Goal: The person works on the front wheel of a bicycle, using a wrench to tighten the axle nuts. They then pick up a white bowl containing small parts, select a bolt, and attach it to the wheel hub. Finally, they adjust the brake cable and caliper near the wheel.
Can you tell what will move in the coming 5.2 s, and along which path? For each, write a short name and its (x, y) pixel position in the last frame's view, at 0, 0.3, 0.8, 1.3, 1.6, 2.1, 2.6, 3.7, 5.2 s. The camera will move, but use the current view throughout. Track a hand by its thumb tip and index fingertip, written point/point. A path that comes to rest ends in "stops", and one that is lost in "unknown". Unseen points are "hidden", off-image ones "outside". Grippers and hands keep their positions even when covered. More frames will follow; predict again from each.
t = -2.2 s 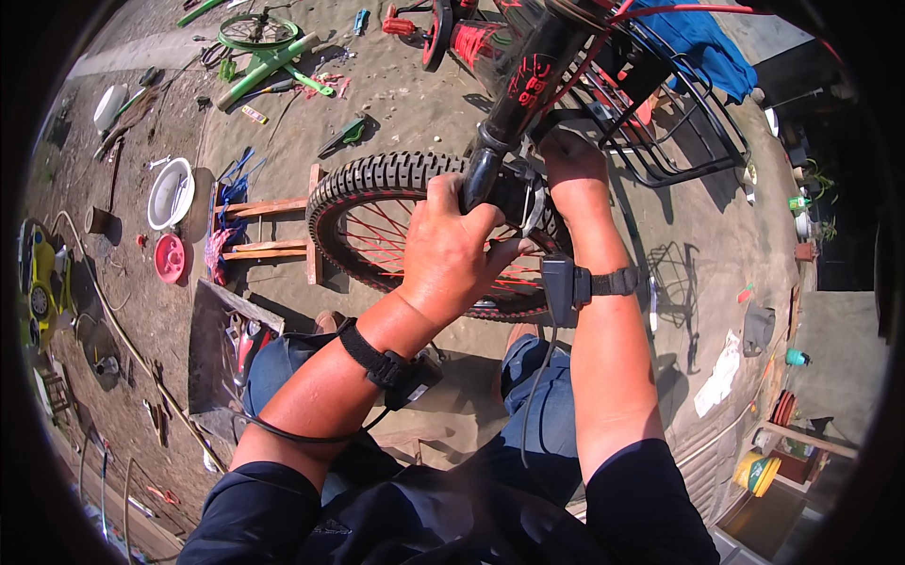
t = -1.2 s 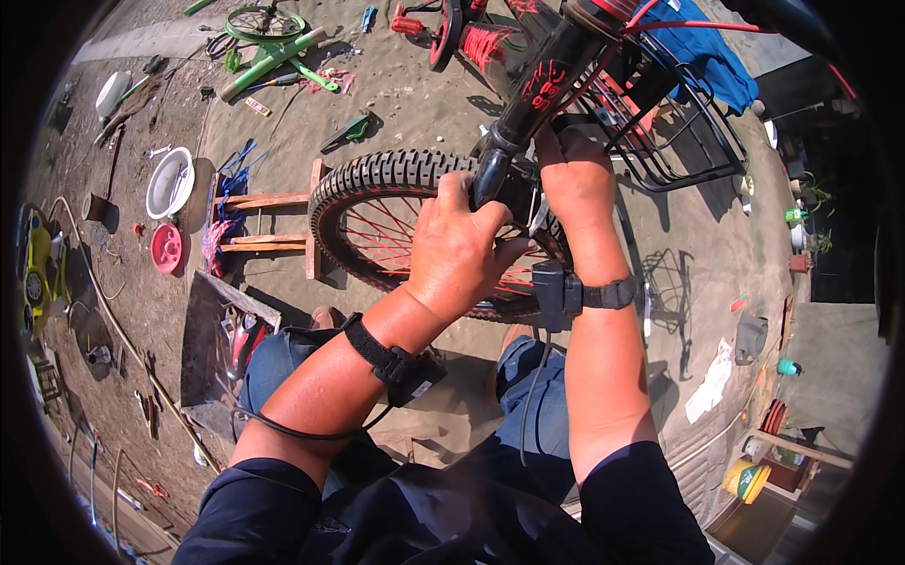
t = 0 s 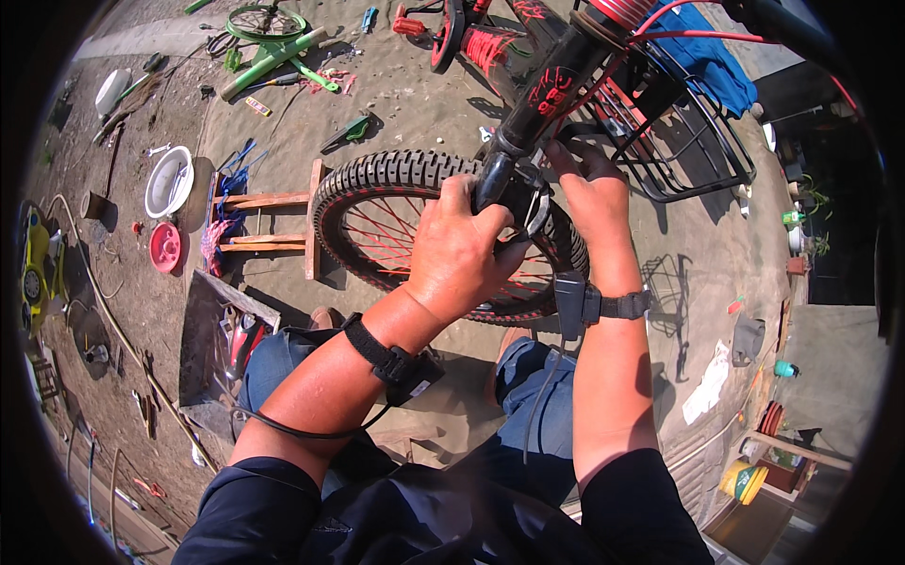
black wire basket: (682, 124) (682, 124) (682, 124) (682, 124) (688, 131) (706, 174) (704, 232) (701, 222) (701, 222)
left hand: (514, 246)/(506, 218) (511, 246)/(503, 219) (498, 239)/(504, 218) (497, 241)/(504, 219) (497, 240)/(505, 218) (498, 240)/(505, 220) (499, 239)/(500, 219) (506, 241)/(502, 217) (483, 231)/(480, 172)
right hand: (552, 146)/(561, 144) (551, 136)/(553, 149) (557, 142)/(557, 152) (585, 164)/(576, 149) (664, 181)/(650, 191) (691, 215)/(678, 236) (681, 271)/(653, 281) (521, 225)/(510, 236) (530, 212)/(529, 224)

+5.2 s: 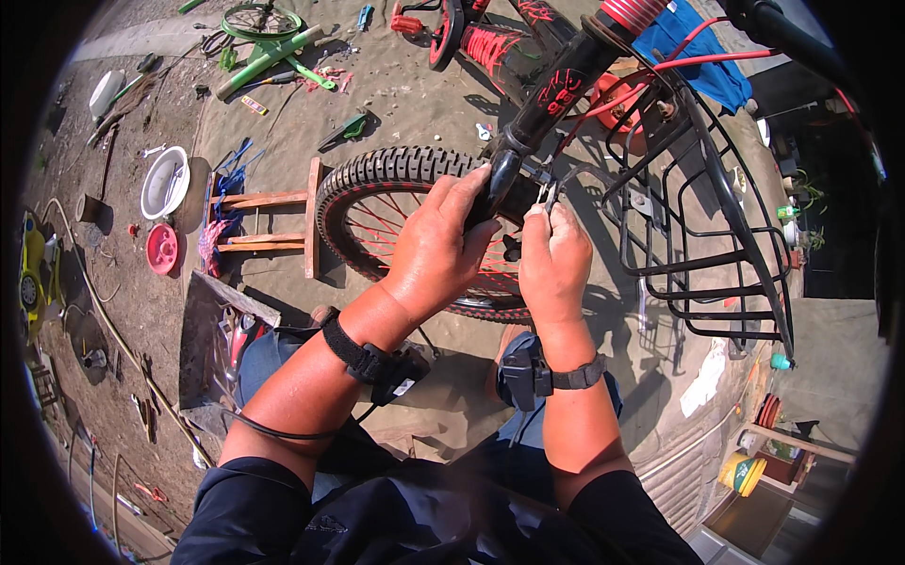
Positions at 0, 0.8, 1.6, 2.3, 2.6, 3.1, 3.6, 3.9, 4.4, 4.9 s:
small silver nut: hidden hidden hidden (519, 303) (506, 307) (491, 297) hidden hidden hidden (324, 239)
left hand: (491, 228)/(488, 171) (497, 232)/(488, 172) (436, 190)/(431, 167) (439, 258)/(437, 240) (480, 321)/(493, 298) (478, 297)/(489, 279) (312, 154)/(315, 149) (297, 163)/(305, 166) (301, 222)/(305, 229) (320, 244)/(325, 247)
right hand: (537, 210)/(535, 222) (527, 202)/(523, 213) (578, 220)/(550, 228) (599, 232)/(507, 220) (590, 232)/(491, 215) (571, 228)/(477, 216) (484, 455)/(430, 422) (490, 547)/(445, 535) outside (696, 453)/(699, 424)

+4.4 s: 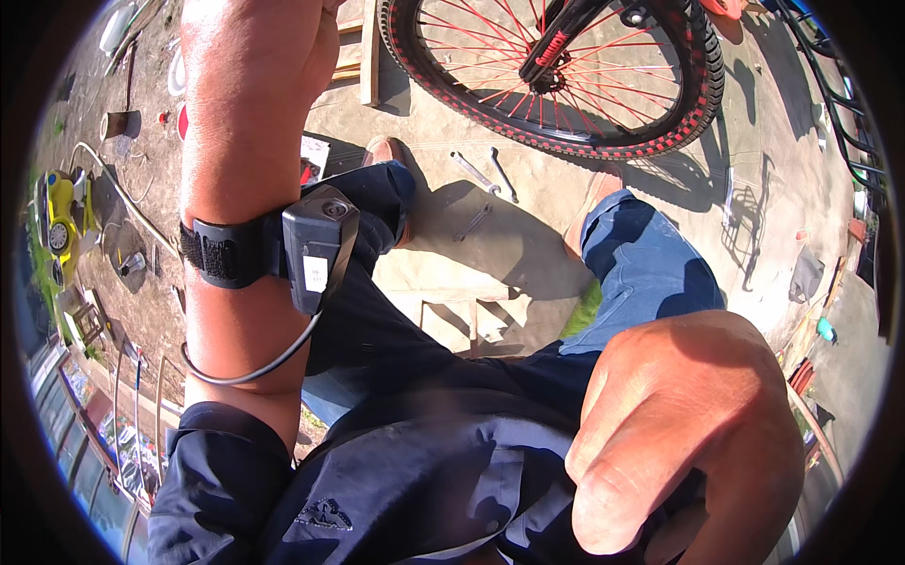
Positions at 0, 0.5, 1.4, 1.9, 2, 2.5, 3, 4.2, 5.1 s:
small silver nut: hidden outside (484, 143) (290, 184) (285, 190) (286, 255) (434, 405) (327, 392) (309, 352)
small metal washer: hidden hidden hidden hidden hidden hidden hidden (384, 374) (430, 344)
left hand: outside outside (475, 139)/(483, 148) (264, 184)/(284, 167) (254, 195)/(274, 176) (264, 257)/(278, 230) (424, 412)/(441, 402) (318, 399)/(328, 381) (295, 354)/(309, 344)
right hand: outside (797, 372)/(804, 337) (593, 338)/(587, 334) (617, 325)/(611, 323) (615, 325)/(609, 322) (703, 317)/(700, 302) (466, 422)/(449, 402) (379, 377)/(385, 368) (431, 350)/(411, 322)

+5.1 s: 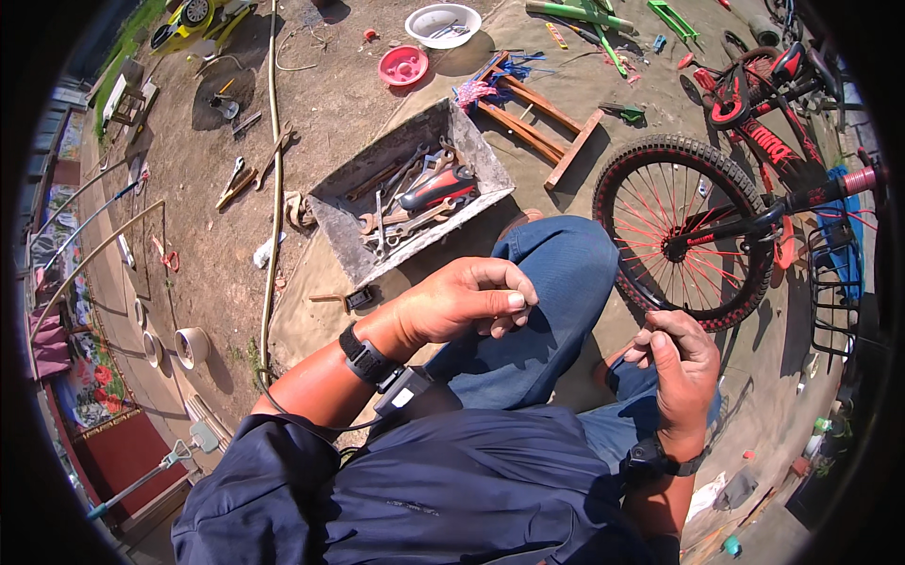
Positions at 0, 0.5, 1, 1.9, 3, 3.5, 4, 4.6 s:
small silver nut: (530, 305) (533, 311) (540, 319) (536, 313) (653, 313) (687, 348) (683, 337) (681, 340)
small metal washer: (655, 331) (655, 344) (655, 350) (654, 342) hidden hidden hidden hidden
left hand: (519, 299)/(529, 301) (527, 307)/(534, 305) (533, 317)/(537, 308) (532, 313)/(536, 305) (661, 317)/(651, 296) (696, 352)/(686, 335) (691, 339)/(681, 327) (689, 343)/(679, 331)
right hand: (657, 332)/(646, 316) (647, 346)/(654, 340) (649, 351)/(652, 349) (662, 349)/(657, 337) (661, 453)/(661, 445) (613, 430)/(606, 426) (640, 400)/(618, 406) (632, 397)/(616, 400)

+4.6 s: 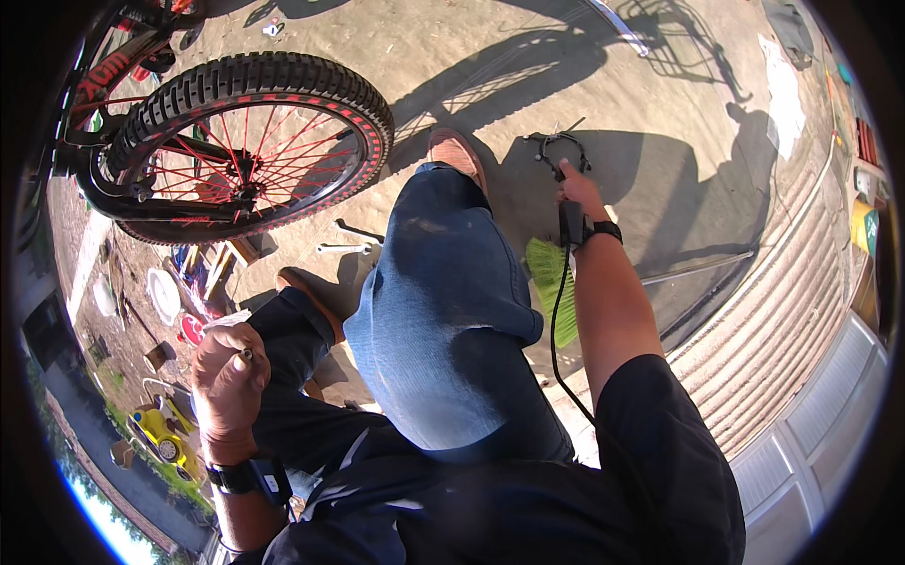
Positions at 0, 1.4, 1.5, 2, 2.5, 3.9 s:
black U-shaped brake caliper: (561, 150) (606, 128) (609, 124) (567, 114) stops
small silver nut: (246, 355) (247, 396) (247, 398) (247, 411) (235, 437) (216, 409)
left hand: (238, 359)/(242, 346) (238, 402)/(240, 387) (238, 404)/(241, 390) (238, 417)/(242, 406) (229, 443)/(230, 431) (222, 412)/(214, 412)
right hand: (559, 159)/(556, 183) (631, 154)/(617, 169) (637, 154)/(620, 169) (621, 229)/(614, 224) (591, 257)/(580, 242) (374, 206)/(384, 156)

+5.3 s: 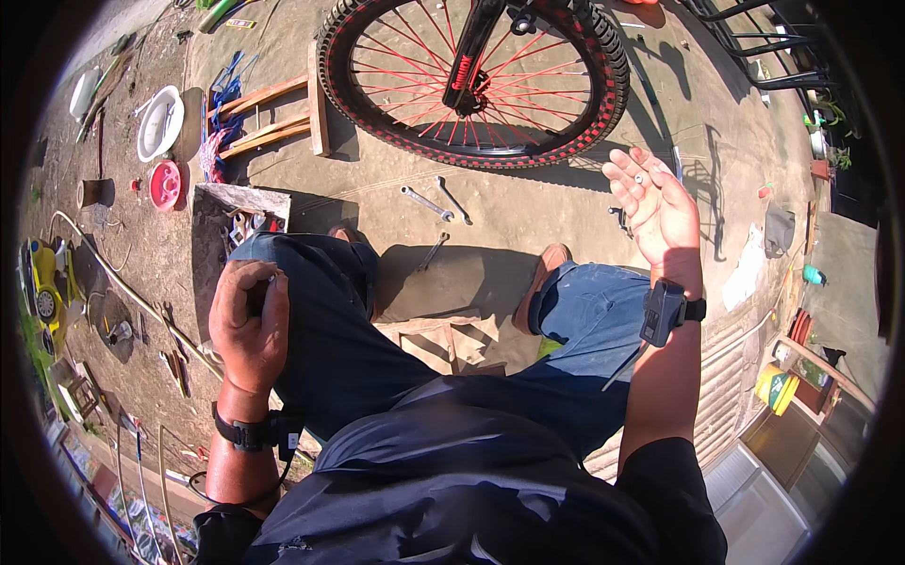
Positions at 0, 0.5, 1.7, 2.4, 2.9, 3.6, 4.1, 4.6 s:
small silver nut: (274, 274) (280, 267) (275, 268) (279, 259) (268, 245) outside outside outside
small metal washer: (641, 178) (636, 179) (584, 207) (584, 244) (609, 277) hidden hidden hidden
left hand: (272, 280)/(274, 274) (278, 276)/(277, 269) (279, 276)/(279, 262) (281, 270)/(279, 253) (267, 257)/(268, 233) outside outside outside
right hand: (653, 169)/(633, 151) (639, 179)/(627, 153) (588, 207)/(568, 184) (592, 250)/(580, 224) (617, 289)/(613, 258) (599, 14)/(588, 5) outside/(579, 10) (566, 1)/(583, 35)

